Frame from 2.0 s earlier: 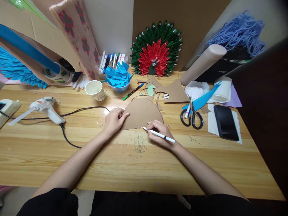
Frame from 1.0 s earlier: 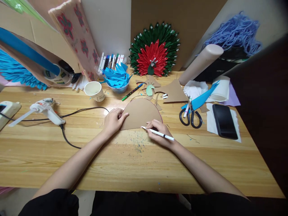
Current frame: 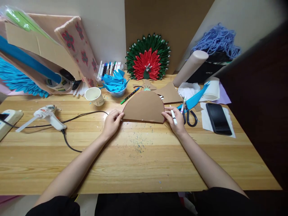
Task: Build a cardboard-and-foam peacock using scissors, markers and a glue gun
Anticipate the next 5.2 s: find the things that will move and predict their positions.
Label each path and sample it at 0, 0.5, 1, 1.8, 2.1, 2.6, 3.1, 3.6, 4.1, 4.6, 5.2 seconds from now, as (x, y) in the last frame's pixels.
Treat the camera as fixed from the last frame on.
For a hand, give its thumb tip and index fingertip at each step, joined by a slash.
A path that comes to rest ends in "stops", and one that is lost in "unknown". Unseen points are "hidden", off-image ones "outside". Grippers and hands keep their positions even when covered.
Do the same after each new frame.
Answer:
cardboard semicircle: (144, 108) (145, 108) (143, 115) (147, 116) (152, 114) (147, 109) stops
white marker with black band: (173, 116) (174, 117) (167, 118) (167, 117) (167, 117) (174, 124) (171, 129) (162, 136) (162, 138) (178, 129) (168, 128)
green peacock body cutout: (147, 89) (147, 89) (147, 89) (148, 92) (148, 122) (147, 121) stops
left hand: (123, 114)/(123, 119) (123, 115)/(121, 121) (122, 110)/(123, 112) (147, 90)/(141, 94) (149, 119)/(142, 121) (149, 119)/(142, 120) (149, 119)/(141, 119) (148, 119)/(142, 118) (131, 131)/(134, 128) (139, 137)/(144, 126) (140, 137)/(145, 126)
right hand: (162, 112)/(164, 109) (163, 112)/(164, 109) (159, 114)/(160, 112) (160, 114)/(163, 115) (161, 115)/(162, 115) (168, 119)/(166, 117) (158, 124)/(158, 123) (155, 131)/(149, 129) (154, 133)/(147, 131) (168, 120)/(164, 120) (158, 123)/(158, 121)

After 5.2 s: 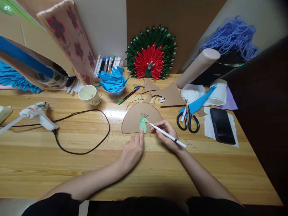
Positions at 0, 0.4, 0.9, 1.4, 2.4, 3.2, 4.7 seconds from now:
white marker with black band: (168, 136) (169, 135) (188, 129) (179, 130) (180, 129) (168, 137) (170, 136)
right hand: (157, 129)/(157, 126) (155, 130)/(156, 130) (178, 120)/(178, 119) (168, 121)/(169, 118) (172, 119)/(169, 118) (154, 132)/(154, 131) (154, 131)/(155, 131)

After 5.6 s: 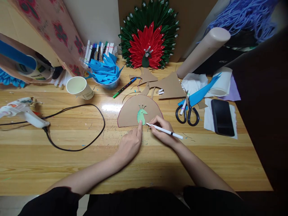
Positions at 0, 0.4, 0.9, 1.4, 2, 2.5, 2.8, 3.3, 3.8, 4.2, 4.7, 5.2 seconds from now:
white marker with black band: (165, 131) (165, 131) (164, 130) (164, 131) (163, 130) (163, 130) (163, 131) (164, 132) (167, 129) (149, 115) (149, 116) (149, 118)
left hand: (136, 135)/(141, 122) (141, 129)/(141, 121) (140, 129)/(141, 122) (140, 132)/(141, 124) (140, 132)/(142, 125) (139, 133)/(142, 125) (139, 133)/(142, 125) (140, 132)/(142, 125) (138, 132)/(141, 126) (138, 133)/(140, 128) (138, 133)/(140, 131) (138, 132)/(140, 133)
right hand: (150, 126)/(151, 126) (150, 126)/(151, 126) (150, 126)/(151, 126) (150, 125)/(150, 125) (150, 126)/(150, 126) (150, 126)/(149, 125) (150, 126)/(150, 126) (150, 127)/(151, 128) (150, 124)/(151, 124) (137, 117)/(145, 124) stops

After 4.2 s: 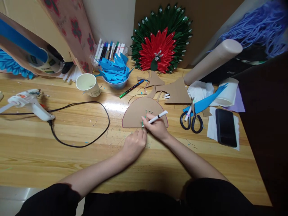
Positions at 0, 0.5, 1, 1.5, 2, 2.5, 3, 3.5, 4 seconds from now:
white marker with black band: (155, 118) (156, 119) (155, 121) (155, 122) (188, 121) (189, 131) (159, 132) (160, 132) (163, 132)
green peacock body cutout: (145, 122) (144, 121) (144, 121) (145, 121) (147, 122) (150, 120) (137, 105) (136, 107) (132, 101)
left hand: (142, 134)/(144, 130) (142, 134)/(144, 133) (142, 134)/(143, 135) (142, 134)/(143, 135) (144, 134)/(145, 128) (147, 126)/(146, 117) (133, 113)/(133, 114) (132, 114)/(133, 116) (128, 108)/(128, 109)
right hand: (143, 118)/(150, 126) (142, 119)/(150, 127) (142, 119)/(150, 126) (141, 120)/(150, 127) (172, 112)/(169, 116) (178, 122)/(175, 121) (148, 130)/(148, 129) (147, 129)/(149, 130) (150, 127)/(152, 129)

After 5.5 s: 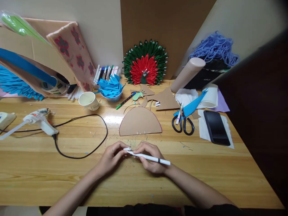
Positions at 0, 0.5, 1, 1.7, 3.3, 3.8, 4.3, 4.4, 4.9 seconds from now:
white marker with black band: (149, 158) (149, 154) (156, 152) (172, 122) stops
black-handled scissors: (182, 121) (182, 121) (182, 121) (182, 121) (182, 121) (182, 121) (180, 120) (180, 121) (177, 124)
long blue foam strip: (193, 106) (193, 106) (193, 106) (193, 106) (193, 106) (193, 106) (193, 106) (193, 106) (206, 96)
left hand: (127, 150)/(129, 150) (128, 152)/(131, 151) (135, 149)/(138, 150) (129, 122)/(124, 121) unknown
right hand: (139, 158)/(134, 155) (140, 155)/(135, 154) (145, 150)/(141, 150) (173, 117)/(167, 115) (165, 120)/(161, 122) (175, 117)/(171, 117) (178, 119)/(181, 118) (180, 119)/(181, 118) (180, 117)/(180, 116)

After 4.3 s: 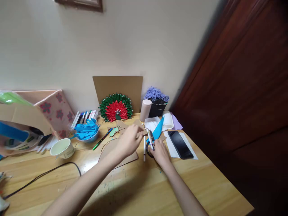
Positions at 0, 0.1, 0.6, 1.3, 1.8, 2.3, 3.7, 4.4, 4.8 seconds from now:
black-handled scissors: (150, 146) (152, 147) (151, 151) (155, 145) (151, 143) (159, 140) (136, 162) (136, 163) (140, 154)
long blue foam strip: (158, 130) (158, 130) (163, 123) (125, 155) (126, 135) (123, 130) (123, 146) (120, 150) (123, 154)
left hand: (145, 133)/(146, 132) (151, 133)/(151, 132) (161, 125)/(159, 126) (128, 147)/(125, 150) (117, 142)/(116, 146) (116, 133)/(109, 141) (124, 143)/(117, 149) (123, 147)/(116, 152) (128, 150)/(120, 155)
right hand: (152, 146)/(154, 144) (153, 146)/(154, 144) (152, 144)/(152, 143) (142, 146)/(137, 151) (155, 147)/(155, 145) (156, 141)/(157, 143) (129, 162)/(133, 166) (138, 162)/(133, 169) (135, 156)/(135, 158)

